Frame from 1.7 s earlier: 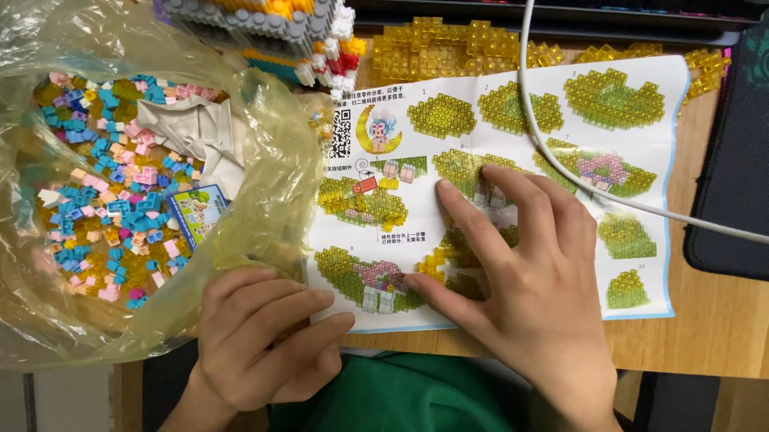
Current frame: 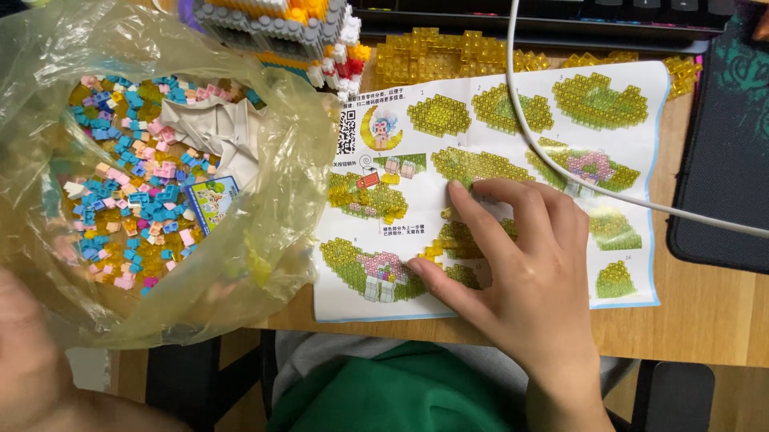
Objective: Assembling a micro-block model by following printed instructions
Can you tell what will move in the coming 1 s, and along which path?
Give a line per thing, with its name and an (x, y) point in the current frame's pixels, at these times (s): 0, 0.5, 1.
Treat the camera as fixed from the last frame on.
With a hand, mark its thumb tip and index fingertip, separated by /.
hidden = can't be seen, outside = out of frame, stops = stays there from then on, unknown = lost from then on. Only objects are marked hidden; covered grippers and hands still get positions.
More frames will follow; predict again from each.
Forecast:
yellowish plastic bag of micro-blocks: (159, 182) (162, 178) (120, 191)
right hand: (416, 259)/(451, 190) (438, 259)/(444, 230) (162, 343)/(160, 302)

